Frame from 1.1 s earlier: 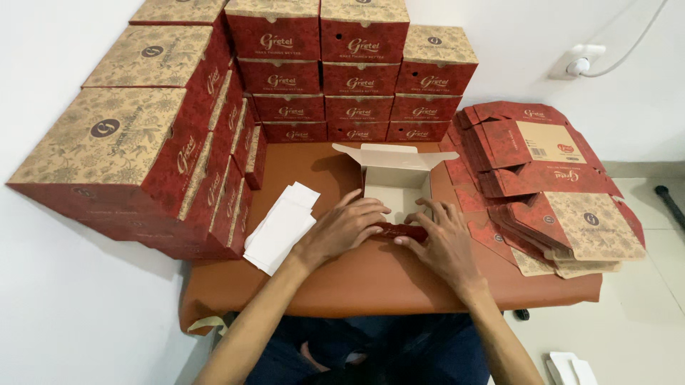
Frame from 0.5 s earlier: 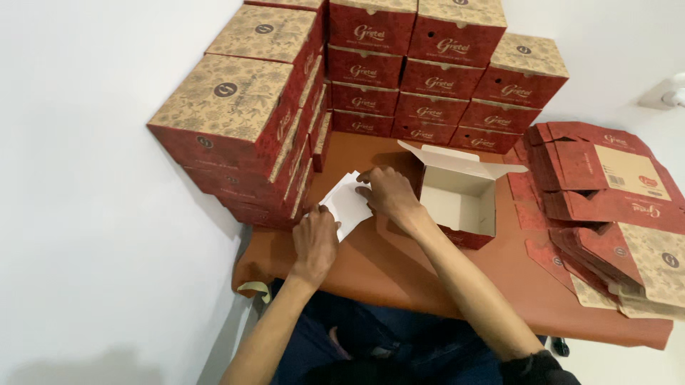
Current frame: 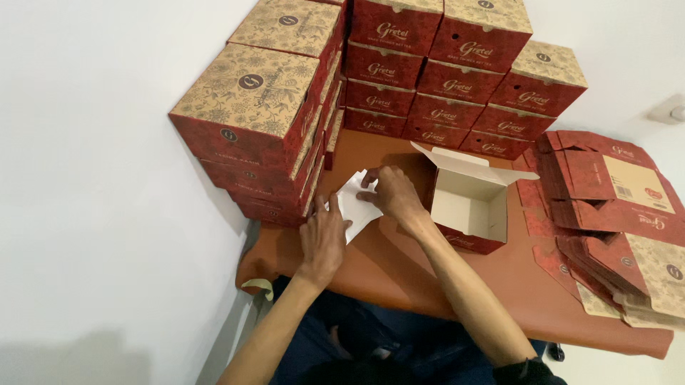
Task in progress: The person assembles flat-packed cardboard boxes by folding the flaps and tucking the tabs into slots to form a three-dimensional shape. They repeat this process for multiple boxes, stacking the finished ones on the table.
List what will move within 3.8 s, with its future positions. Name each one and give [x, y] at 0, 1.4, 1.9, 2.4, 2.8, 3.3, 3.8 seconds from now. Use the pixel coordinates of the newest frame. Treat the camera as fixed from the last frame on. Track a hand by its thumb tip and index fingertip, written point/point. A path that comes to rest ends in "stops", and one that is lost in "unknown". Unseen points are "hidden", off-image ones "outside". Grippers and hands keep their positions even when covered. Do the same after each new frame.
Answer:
red and tan cardboard box: [469, 207] [463, 203] [458, 204] [476, 199] [478, 195] [476, 204] [478, 205]
white paper sheet: [356, 205] [488, 193] [488, 193] [488, 193] [488, 193] [488, 193] hidden
left hand: [349, 222]/[333, 198] [438, 157]/[428, 142] [423, 143]/[410, 127] [431, 148]/[440, 129] [439, 165]/[447, 150] [441, 188]/[449, 163] [437, 207]/[443, 162]
right hand: [361, 198]/[362, 188] [507, 191]/[527, 193] [517, 171]/[530, 169] [533, 175]/[550, 158] [538, 197]/[543, 174] [510, 215]/[507, 217] [500, 226]/[513, 186]

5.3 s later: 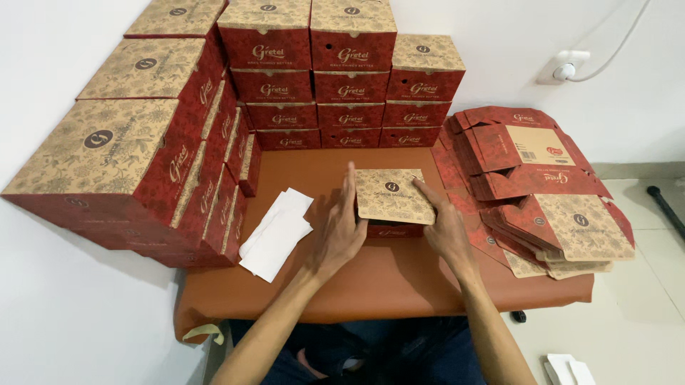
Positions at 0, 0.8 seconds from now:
left hand: [363, 220]/[349, 163] [343, 210]/[363, 169]
right hand: [429, 219]/[411, 178] [401, 256]/[399, 201]

